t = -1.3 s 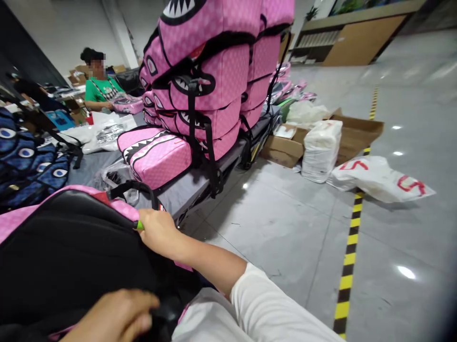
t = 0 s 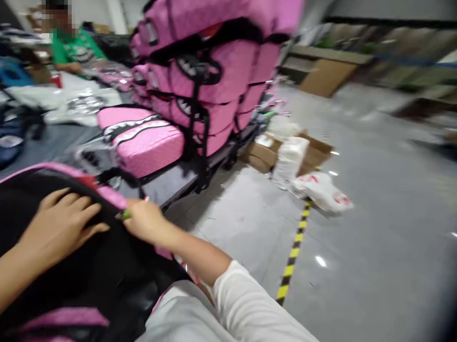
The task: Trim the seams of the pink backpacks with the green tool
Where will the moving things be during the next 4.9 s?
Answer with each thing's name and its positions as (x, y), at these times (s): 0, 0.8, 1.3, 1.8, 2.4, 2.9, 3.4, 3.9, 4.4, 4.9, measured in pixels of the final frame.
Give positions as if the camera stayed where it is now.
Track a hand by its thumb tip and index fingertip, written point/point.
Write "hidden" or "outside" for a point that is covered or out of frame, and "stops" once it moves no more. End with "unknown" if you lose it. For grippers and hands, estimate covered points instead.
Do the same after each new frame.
pink shark backpack with black back: (82, 261) (42, 279) (47, 274) (54, 270) (60, 267) (68, 264) (70, 300) (90, 281) (91, 277) (96, 279)
green pen-shaped trimming tool: (126, 216) (129, 197) (124, 202) (126, 200) (126, 200) (139, 203) (118, 237) (89, 250) (96, 258) (103, 256)
left hand: (106, 222)/(97, 218) (110, 221)/(105, 222) (108, 219)/(104, 223) (110, 219)/(106, 221) (112, 217)/(107, 218) (99, 219)/(86, 209) (69, 251)/(51, 259) (40, 241)/(30, 217) (78, 245)/(52, 207) (83, 247)/(73, 203)
right hand: (123, 215)/(125, 211) (109, 206)/(119, 208) (103, 213)/(116, 212) (108, 209)/(120, 209) (107, 209)/(120, 207) (122, 208)/(128, 199) (98, 244)/(83, 237) (69, 252)/(58, 243) (84, 267)/(75, 256) (89, 259)/(82, 247)

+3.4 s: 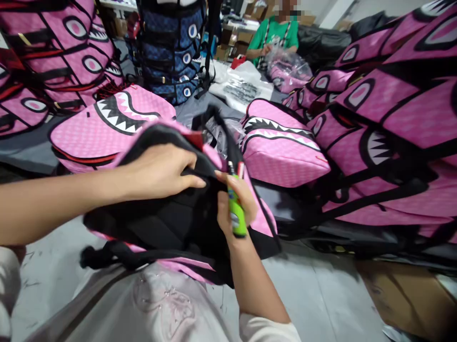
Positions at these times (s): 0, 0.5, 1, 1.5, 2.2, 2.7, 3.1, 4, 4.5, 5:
green pen-shaped trimming tool: (236, 207) (195, 190) (195, 199) (196, 200) (196, 186) (193, 185) (193, 184) (192, 185) (183, 181) (180, 183)
left hand: (199, 182)/(186, 176) (180, 159)/(186, 142) (181, 177)/(193, 144) (181, 180)/(201, 152) (180, 176)/(196, 147) (174, 181)/(194, 146) (172, 174)/(191, 149) (167, 175)/(182, 147) (164, 174)/(181, 149) (162, 173)/(181, 149)
right hand: (217, 197)/(218, 184) (186, 179)/(187, 170) (184, 195)/(188, 185) (187, 193)/(191, 183) (185, 184)/(183, 182) (184, 184)/(182, 181) (184, 185)/(182, 182) (185, 185)/(183, 180) (175, 183)/(172, 178) (169, 181)/(168, 178)

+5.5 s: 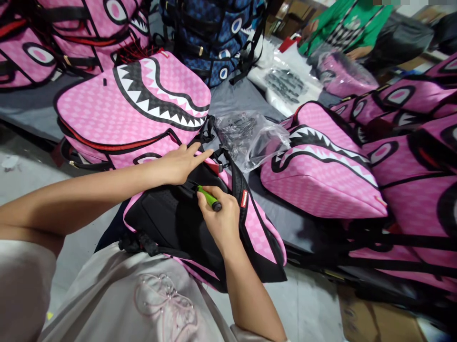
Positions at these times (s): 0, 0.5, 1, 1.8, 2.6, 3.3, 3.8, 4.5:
pink shark backpack with black back: (200, 220) (198, 219) (201, 221) (207, 224) (215, 228) (220, 225) (213, 220) (213, 222)
green pen-shaped trimming tool: (208, 198) (205, 195) (208, 196) (207, 196) (204, 195) (211, 165) (196, 143) (217, 163)
left hand: (181, 174)/(211, 150) (180, 174)/(204, 145) (181, 174)/(208, 146) (181, 180)/(206, 144) (176, 174)/(205, 145) (176, 171)/(202, 146) (174, 174)/(187, 148) (173, 171)/(192, 145)
right hand: (196, 192)/(195, 188) (193, 190)/(193, 186) (196, 188)/(195, 188) (198, 188)/(196, 188) (197, 190)/(197, 189) (195, 177)/(199, 156) (184, 168)/(190, 138) (208, 173)/(209, 150)

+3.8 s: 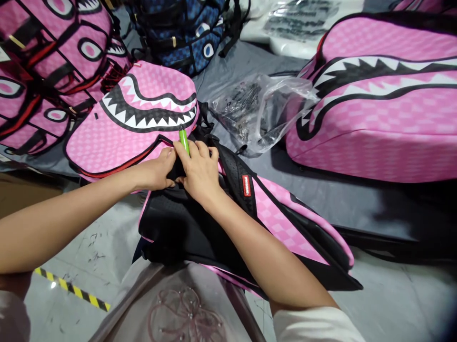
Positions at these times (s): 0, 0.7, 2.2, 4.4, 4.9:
pink shark backpack with black back: (228, 223) (229, 226) (229, 227) (211, 216) (211, 218)
green pen-shaped trimming tool: (184, 144) (202, 161) (193, 194) (292, 120) (235, 235)
left hand: (174, 182)/(180, 151) (171, 180)/(184, 147) (168, 197)/(176, 194) (211, 183)/(236, 150) (215, 187)/(246, 151)
right hand: (181, 174)/(175, 142) (195, 175)/(188, 149) (205, 200)/(189, 191) (280, 139)/(272, 141) (239, 231)/(211, 204)

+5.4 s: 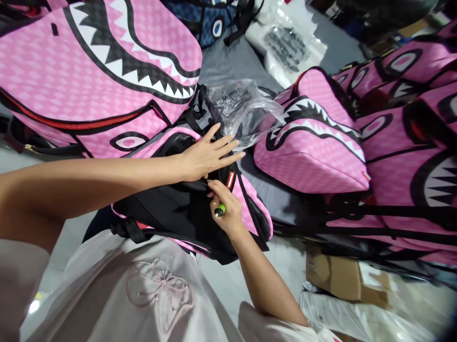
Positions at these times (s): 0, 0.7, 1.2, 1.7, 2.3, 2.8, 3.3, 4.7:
green pen-shaped trimming tool: (221, 209) (220, 210) (245, 182) (222, 175) hidden hidden hidden (204, 172)
left hand: (208, 172)/(244, 158) (205, 163)/(238, 149) (203, 164)/(238, 143) (206, 162)/(237, 141) (208, 164)/(238, 141) (208, 166)/(239, 142) (208, 166)/(239, 142) (205, 162)/(234, 146)
right hand: (215, 200)/(207, 185) (215, 199)/(209, 182) (242, 186)/(242, 177) (220, 177)/(209, 174) (217, 182)/(206, 178) (219, 182)/(207, 177) (219, 181)/(208, 178) (214, 181)/(209, 182)

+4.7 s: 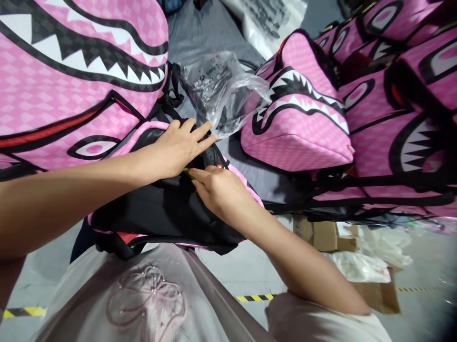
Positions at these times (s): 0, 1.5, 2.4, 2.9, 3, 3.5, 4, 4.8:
pink shark backpack with black back: (171, 195) (179, 200) (180, 203) (183, 204) (185, 205) (186, 208) (184, 207) (178, 215)
green pen-shaped trimming tool: (189, 172) (296, 117) (215, 123) (213, 121) (211, 124) (216, 123) (267, 104) (169, 173)
left hand: (188, 159)/(218, 137) (184, 158)/(212, 135) (179, 158)/(211, 135) (181, 158)/(211, 135) (183, 158)/(212, 136) (184, 157)/(211, 136) (184, 161)/(211, 135) (138, 177)/(120, 149)
right hand: (200, 181)/(195, 181) (283, 132)/(281, 120) (218, 122)/(221, 116) (214, 124)/(220, 116) (212, 126)/(219, 118) (213, 125)/(217, 123) (249, 100)/(244, 106) (183, 172)/(173, 173)

